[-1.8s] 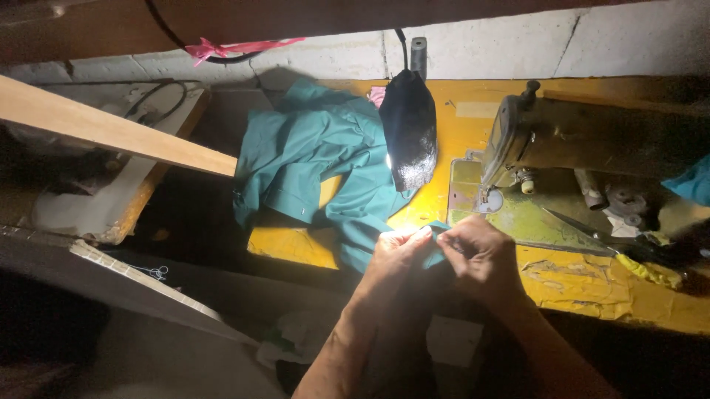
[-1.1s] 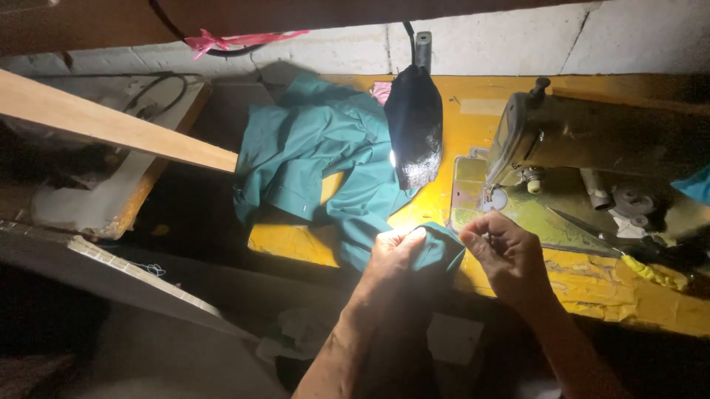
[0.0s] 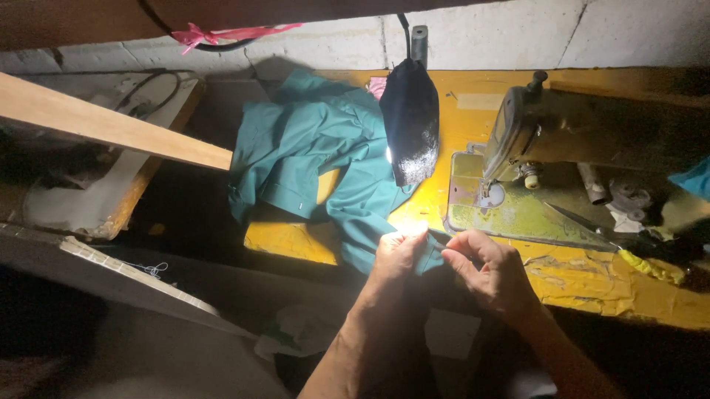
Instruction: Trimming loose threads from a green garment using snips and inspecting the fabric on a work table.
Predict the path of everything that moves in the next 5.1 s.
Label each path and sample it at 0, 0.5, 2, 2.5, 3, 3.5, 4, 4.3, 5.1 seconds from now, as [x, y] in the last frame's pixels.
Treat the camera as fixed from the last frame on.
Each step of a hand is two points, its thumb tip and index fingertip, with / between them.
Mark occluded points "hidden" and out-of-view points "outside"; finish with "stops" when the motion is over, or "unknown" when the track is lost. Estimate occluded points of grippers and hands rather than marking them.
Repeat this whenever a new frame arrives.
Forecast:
small dark thread snips: [475, 259] [488, 239] [475, 263] [505, 249] [535, 235] [464, 268] [460, 267] [458, 268] hidden
left hand: [430, 222]/[427, 246] [424, 241]/[424, 229] [371, 252]/[370, 230] [402, 254]/[410, 257] [388, 254]/[399, 252] [410, 255]/[406, 247] [405, 253]/[401, 247] [408, 258]/[407, 250] [401, 256]/[408, 255]
right hand: [446, 254]/[450, 249] [466, 238]/[461, 237] [467, 240]/[464, 241] [443, 287]/[448, 284] [503, 236]/[500, 246] [446, 274]/[453, 268] [437, 267]/[444, 262] [435, 269]/[441, 265] [422, 274]/[428, 251]

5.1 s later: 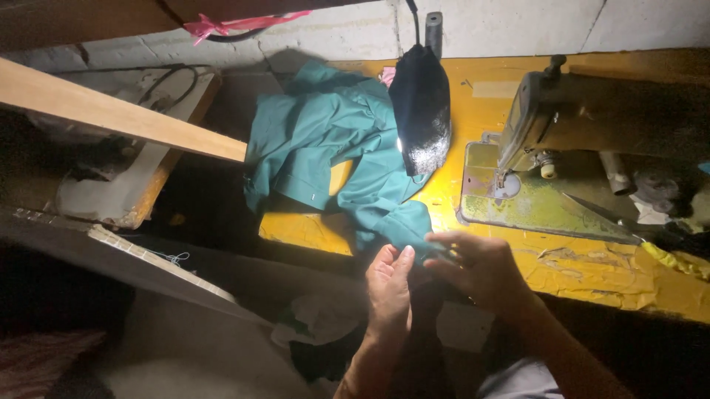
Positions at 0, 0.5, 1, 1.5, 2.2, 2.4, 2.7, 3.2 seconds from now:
small dark thread snips: hidden hidden [506, 236] [469, 254] [477, 209] [480, 211] [454, 227] hidden
left hand: [409, 246]/[417, 245] [404, 238]/[408, 245] [406, 236]/[408, 238] [413, 235]/[414, 231] [430, 220]/[433, 219] [426, 215]/[430, 216] [437, 216]/[440, 222] [435, 211]/[436, 212]
right hand: [431, 264]/[437, 241] [463, 257]/[467, 244] [482, 235]/[484, 248] [444, 259]/[460, 226] [459, 216]/[456, 217] [462, 218]/[462, 216] [435, 230]/[438, 222] [476, 229]/[491, 233]

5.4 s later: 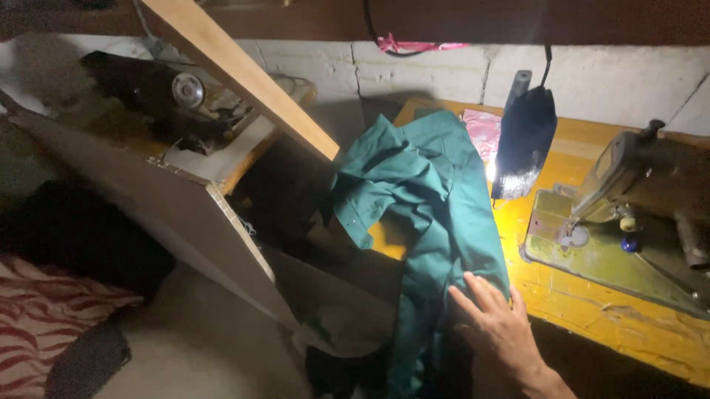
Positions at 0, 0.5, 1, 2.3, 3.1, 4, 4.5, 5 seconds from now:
teal green garment: [433, 227] [427, 252] [415, 263] [430, 251] [427, 245] [425, 238] [427, 236] [426, 263]
right hand: [461, 323]/[453, 286] [451, 396]/[440, 388] [470, 259]/[470, 242] [464, 241]/[471, 231] [479, 313]/[477, 277] [459, 320]/[454, 284] outside/[491, 385] [489, 257]/[503, 245]

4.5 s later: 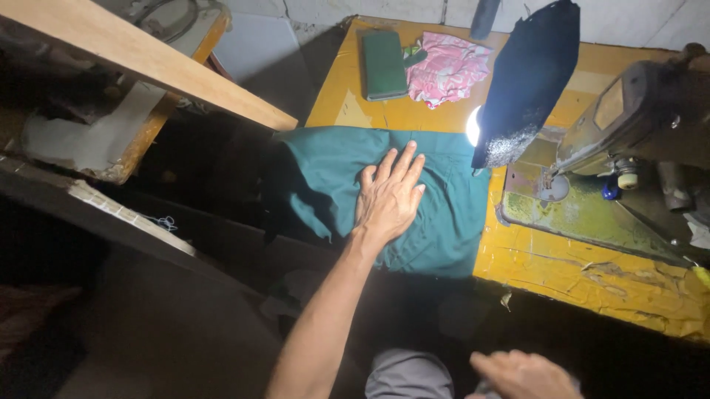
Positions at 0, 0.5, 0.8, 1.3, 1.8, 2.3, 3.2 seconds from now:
teal green garment: [394, 205] [396, 246] [419, 278] [480, 300] [457, 335] [385, 305] hidden
dark green wallet-style phone case: [383, 64] [383, 64] [383, 64] [383, 64] [383, 64] [383, 64] [379, 124]
left hand: [421, 188]/[421, 157] [453, 277]/[465, 255] [333, 234]/[319, 234] [293, 257]/[312, 265] [364, 240]/[363, 220] [401, 109]/[377, 118] [404, 150]/[373, 131]
right hand: [465, 398]/[473, 356] [470, 231]/[484, 212] [536, 299]/[535, 298] unknown

